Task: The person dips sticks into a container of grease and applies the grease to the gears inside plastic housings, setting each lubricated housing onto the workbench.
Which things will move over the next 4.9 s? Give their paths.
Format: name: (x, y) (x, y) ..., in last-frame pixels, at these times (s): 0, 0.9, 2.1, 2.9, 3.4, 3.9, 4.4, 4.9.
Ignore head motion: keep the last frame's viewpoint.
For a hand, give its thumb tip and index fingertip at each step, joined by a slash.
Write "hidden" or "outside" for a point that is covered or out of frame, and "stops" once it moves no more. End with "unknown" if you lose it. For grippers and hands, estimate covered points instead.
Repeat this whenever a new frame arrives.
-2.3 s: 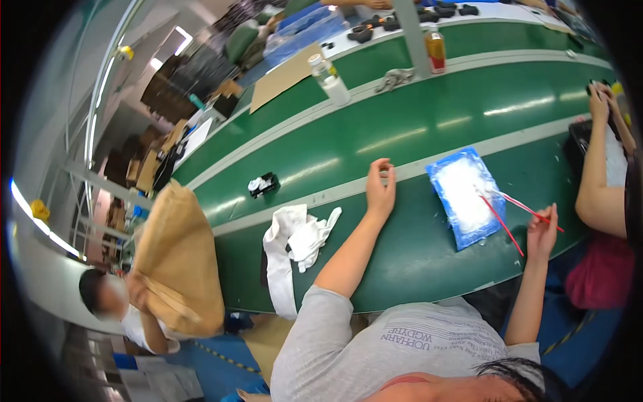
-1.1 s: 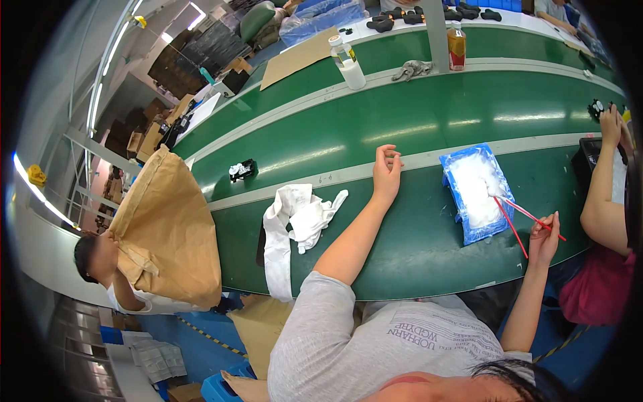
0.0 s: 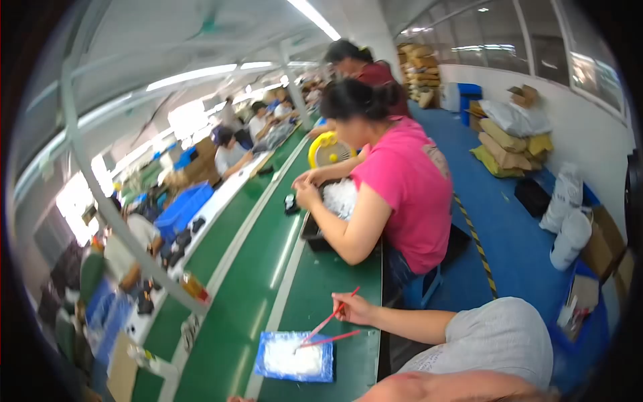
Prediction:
red-handled grease brush: (328, 320) (329, 321) (330, 317) (328, 318) (330, 315) (333, 312) (333, 306) (312, 309)
black housing with white gears: (291, 204) (291, 204) (291, 204) (291, 204) (291, 204) (291, 204) (227, 318) (251, 346)
left hand: (242, 401)/(233, 401) (214, 397)/(199, 389) (460, 383)/(524, 358) unknown
right hand: (334, 294)/(336, 308) (335, 292)/(338, 306) (335, 290)/(340, 303) (333, 291)/(339, 303) (334, 291)/(338, 301) (341, 284)/(343, 301) (341, 280)/(340, 298) (318, 285)/(317, 304)

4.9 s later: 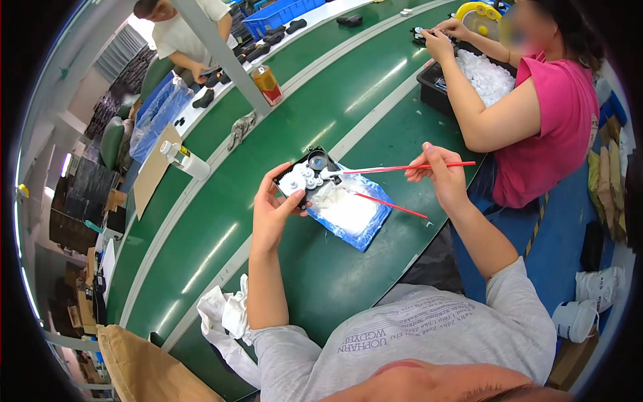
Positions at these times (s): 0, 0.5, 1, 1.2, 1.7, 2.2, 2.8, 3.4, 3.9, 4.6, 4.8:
red-handled grease brush: (404, 168) (399, 196) (396, 172) (400, 183) (402, 201) (410, 204) (412, 196) (420, 214) (405, 222) (410, 217) (401, 202)
black housing with white gears: (306, 177) (298, 188) (308, 197) (287, 196) (296, 202) (300, 202) (305, 203) (308, 198) (309, 197) (314, 168) (259, 167)
left hand: (302, 190)/(290, 164) (304, 204)/(293, 174) (309, 213)/(299, 181) (296, 205)/(284, 175) (304, 214)/(293, 179) (308, 218)/(292, 178) (304, 224)/(295, 184) (293, 221)/(285, 180) (305, 222)/(292, 183) (288, 199)/(283, 171) (244, 189)/(233, 173)
right hand: (427, 145)/(412, 166) (398, 200)/(400, 196) (385, 165)/(391, 177) (400, 174)/(400, 180) (409, 198)/(406, 203) (420, 198)/(416, 205) (422, 193)/(419, 198) (440, 218)/(436, 219) (409, 228)/(412, 223) (410, 227)/(407, 220) (399, 203)/(401, 201)

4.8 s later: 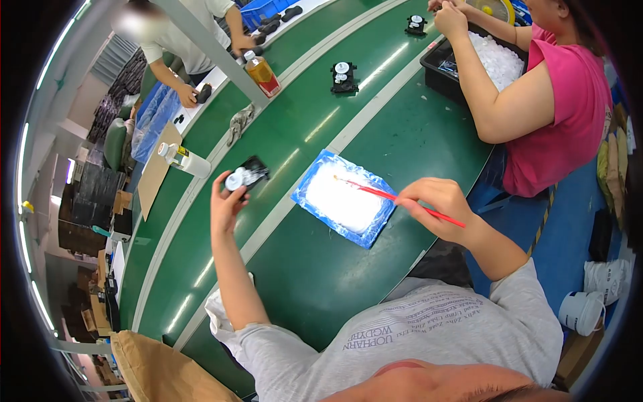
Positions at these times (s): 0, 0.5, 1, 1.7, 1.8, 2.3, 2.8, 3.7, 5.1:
red-handled grease brush: (406, 202) (410, 189) (427, 182) (432, 185) (436, 185) (421, 183) (424, 211) (396, 200) (401, 221)
black housing with white gears: (245, 177) (163, 320) stops
black housing with white gears: hidden hidden hidden (352, 79) (353, 80) (275, 113) (289, 179) (309, 195) (307, 207)
left hand: (243, 188)/(230, 172) (214, 182)/(200, 177) (309, 106)/(293, 103) (343, 75)/(327, 79) (350, 79)/(345, 82) (262, 130)/(257, 113) (273, 187)/(271, 170) (297, 201)/(297, 181) (295, 206)/(295, 182)
right hand: (404, 203)/(406, 201) (410, 170)/(402, 191) (448, 159)/(434, 180) (452, 163)/(438, 181) (453, 164)/(439, 182) (438, 164)/(428, 180) (435, 217)/(430, 217) (401, 193)/(399, 199) (397, 214)/(397, 219)

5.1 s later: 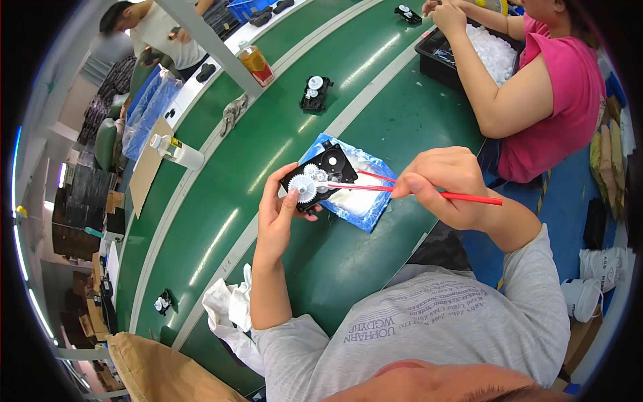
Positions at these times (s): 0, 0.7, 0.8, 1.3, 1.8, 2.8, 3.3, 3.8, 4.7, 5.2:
red-handled grease brush: (412, 192) (419, 190) (424, 178) (423, 192) (424, 173) (429, 180) (419, 163) (400, 163) (401, 192) (408, 186)
black housing with white gears: (318, 178) (319, 180) (319, 179) (312, 174) (243, 163) (207, 217) stops
black housing with white gears: hidden hidden (319, 95) (319, 95) (319, 95) (261, 122) (280, 145) (293, 160) (295, 170) (300, 171)
left hand: (297, 186)/(296, 163) (297, 190)/(295, 166) (295, 190)/(293, 166) (281, 185)/(287, 164) (221, 176)/(220, 167) (267, 139)/(260, 136) (263, 167)/(258, 153) (284, 178)/(274, 159) (287, 180)/(278, 162) (287, 181)/(281, 162)
right hand: (408, 184)/(407, 191) (420, 177)/(416, 184) (424, 172)/(420, 181) (440, 195)/(435, 198) (420, 161)/(416, 174) (441, 182)/(431, 187) (448, 151)/(429, 164) (412, 158)/(402, 166) (403, 183)/(400, 190) (420, 171)/(409, 188)

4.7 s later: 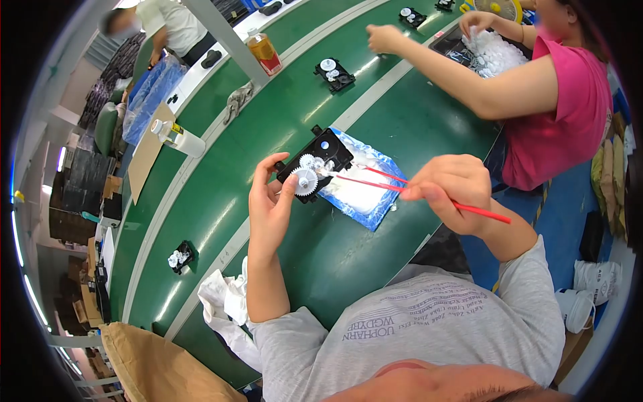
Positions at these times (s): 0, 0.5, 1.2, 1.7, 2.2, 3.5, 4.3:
red-handled grease brush: (417, 194) (426, 189) (431, 166) (439, 193) (416, 204) (417, 186) (426, 198)
black housing with white gears: (313, 166) (319, 168) (325, 173) (334, 168) (331, 173) (222, 191) (191, 237)
black housing with white gears: hidden (343, 89) (343, 89) (343, 89) (343, 89) (343, 89) (267, 136)
left hand: (295, 174)/(285, 154) (294, 174)/(289, 154) (294, 181)/(289, 157) (290, 179)/(282, 156) (296, 181)/(286, 158) (208, 194)/(201, 190) (264, 158)/(237, 143)
right hand: (420, 186)/(415, 192) (440, 175)/(426, 191) (445, 145)/(432, 170) (438, 187)/(437, 194) (411, 201)/(411, 202) (413, 169)/(407, 186) (427, 206)/(421, 205)

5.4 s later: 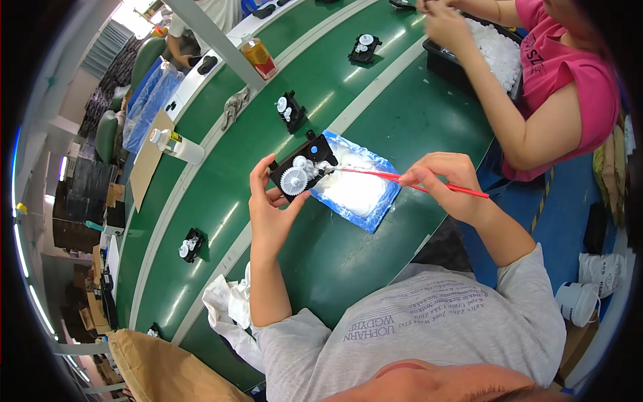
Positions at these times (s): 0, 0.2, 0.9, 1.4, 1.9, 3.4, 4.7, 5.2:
red-handled grease brush: (407, 180) (401, 184) (391, 104) (392, 109) (411, 147) (426, 196) (412, 182) (421, 164)
black housing with white gears: (302, 167) (306, 169) (319, 184) (327, 185) (315, 182) (303, 176) (285, 161) (221, 187)
left hand: (309, 192)/(272, 154) (310, 194)/(275, 153) (316, 208)/(289, 161) (322, 210)/(301, 162) (315, 208)/(283, 160) (307, 201)/(266, 156) (278, 182)/(265, 149) (211, 181)/(183, 175)
right hand: (413, 177)/(406, 181) (405, 185)/(399, 188) (364, 70)/(376, 116) (349, 99)/(372, 137) (413, 109)/(407, 151) (439, 186)/(431, 198) (418, 195)/(415, 190) (427, 136)/(416, 163)

